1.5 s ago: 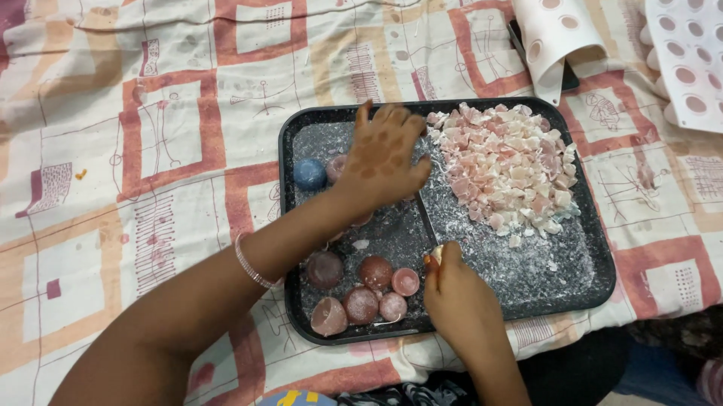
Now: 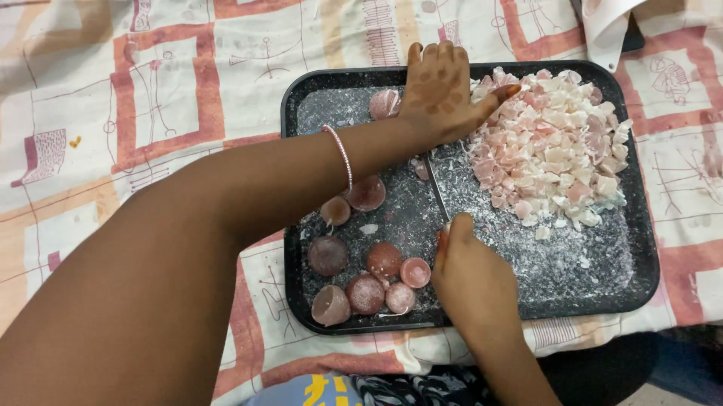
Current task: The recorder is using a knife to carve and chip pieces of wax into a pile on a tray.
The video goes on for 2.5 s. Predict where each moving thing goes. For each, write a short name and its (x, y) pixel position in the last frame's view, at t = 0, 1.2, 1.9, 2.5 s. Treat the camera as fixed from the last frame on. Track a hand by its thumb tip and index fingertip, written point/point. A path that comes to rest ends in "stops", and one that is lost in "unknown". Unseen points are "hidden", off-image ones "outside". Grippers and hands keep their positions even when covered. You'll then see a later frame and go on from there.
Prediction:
knife with cream handle: (442, 208) (511, 203) (558, 208) (695, 255)
pink wax ball: (385, 105) (378, 102) (413, 140) (423, 152)
left hand: (517, 92)/(454, 48) (383, 124)/(381, 78) (407, 141)/(417, 126) (417, 175)/(425, 133)
right hand: (441, 233)/(458, 236) (509, 237)/(521, 248) (538, 243)/(539, 266) (674, 262)/(686, 252)

